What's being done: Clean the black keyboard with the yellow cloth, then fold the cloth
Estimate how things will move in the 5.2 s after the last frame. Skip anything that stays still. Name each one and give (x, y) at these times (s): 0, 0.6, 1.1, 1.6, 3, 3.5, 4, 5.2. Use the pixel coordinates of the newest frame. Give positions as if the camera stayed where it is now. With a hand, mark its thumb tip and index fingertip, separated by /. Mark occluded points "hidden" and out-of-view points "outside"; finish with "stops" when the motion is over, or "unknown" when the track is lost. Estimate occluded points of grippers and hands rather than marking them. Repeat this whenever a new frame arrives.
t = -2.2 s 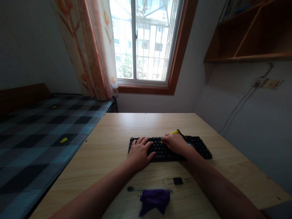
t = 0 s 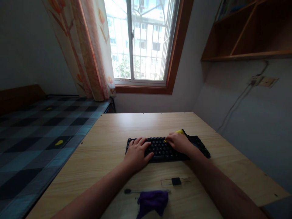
yellow cloth: (179, 133) (181, 133) (185, 133) (190, 134) (191, 134) (191, 133) (195, 134) (199, 135)
left hand: (153, 153)/(151, 144) (152, 153)/(151, 144) (152, 152)/(151, 143) (152, 152)/(151, 143) (153, 159)/(158, 149) stops
right hand: (167, 140)/(167, 144) (170, 139)/(169, 142) (176, 134)/(175, 136) (177, 140)/(175, 141) (182, 139)/(179, 138) (181, 138)/(178, 138) (185, 138)/(182, 135) (187, 136)/(184, 135)

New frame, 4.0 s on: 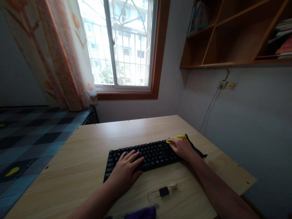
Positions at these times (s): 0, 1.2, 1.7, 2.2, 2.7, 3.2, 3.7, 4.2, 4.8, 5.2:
yellow cloth: (180, 137) (183, 138) (183, 138) (182, 138) (183, 141) (187, 144) (187, 146) (189, 145) (193, 147) (193, 149)
right hand: (171, 143)/(168, 141) (173, 141)/(170, 140) (172, 142)/(170, 141) (173, 142)/(171, 141) (176, 141)/(173, 140) (181, 135)/(178, 134) (178, 140)/(175, 140) (181, 138)/(178, 137) (185, 136)/(182, 135) (184, 139)/(181, 139)

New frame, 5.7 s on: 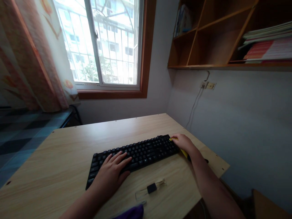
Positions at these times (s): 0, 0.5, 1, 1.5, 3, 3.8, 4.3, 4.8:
yellow cloth: (181, 148) (179, 148) (181, 150) (176, 145) (173, 137) (163, 135) (165, 138) (163, 139)
right hand: (173, 140)/(170, 140) (172, 138)/(169, 137) (173, 140)/(171, 139) (170, 139)/(168, 138) (163, 142)/(161, 144) (165, 139)/(162, 141) (170, 146)/(168, 151) (163, 141)/(161, 141)

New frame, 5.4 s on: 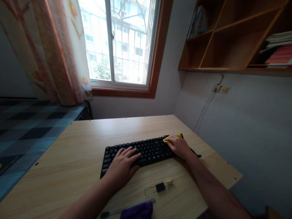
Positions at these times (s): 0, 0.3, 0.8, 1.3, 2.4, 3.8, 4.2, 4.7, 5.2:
yellow cloth: (175, 137) (175, 137) (172, 138) (178, 140) (165, 138) (161, 138) (158, 137) (155, 138) (153, 139)
right hand: (167, 142)/(165, 141) (166, 143)/(164, 143) (164, 146)/(162, 147) (170, 146)/(168, 147) (160, 146)/(158, 146) (154, 145)/(154, 146) (154, 146)/(153, 148) (149, 147)/(150, 149) (147, 149)/(147, 150)

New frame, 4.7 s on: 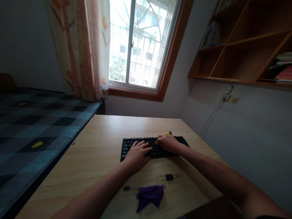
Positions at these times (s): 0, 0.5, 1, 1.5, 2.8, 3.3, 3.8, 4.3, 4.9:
yellow cloth: (165, 135) (164, 136) (161, 136) (159, 136) (156, 135) (166, 144) (148, 139) (150, 135) (149, 135)
left hand: (150, 158)/(153, 148) (151, 157)/(153, 149) (151, 158)/(153, 149) (150, 159)/(153, 149) (151, 159)/(152, 151) (142, 141)/(144, 139) (125, 153)/(125, 139) (126, 154)/(127, 140) (128, 155)/(127, 141)
right hand: (160, 143)/(160, 144) (158, 143)/(157, 145) (155, 144)/(153, 146) (151, 143)/(150, 144) (149, 145)/(148, 147) (159, 132)/(156, 132) (145, 142)/(142, 143) (144, 143)/(144, 146) (143, 145)/(142, 148)

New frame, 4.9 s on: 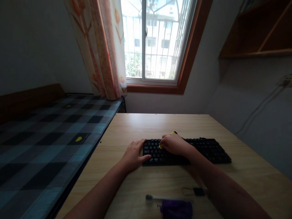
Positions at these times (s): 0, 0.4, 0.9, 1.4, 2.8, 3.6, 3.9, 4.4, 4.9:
yellow cloth: (170, 136) (168, 135) (166, 135) (159, 134) (152, 136) (154, 139) (151, 139) (154, 139) (158, 137)
right hand: (164, 146)/(163, 149) (160, 146)/(160, 148) (158, 146)/(159, 149) (153, 143)/(152, 143) (147, 150)/(145, 151) (153, 143)/(153, 145) (149, 152)/(147, 153) (156, 145)/(154, 147) (156, 150)/(156, 152)

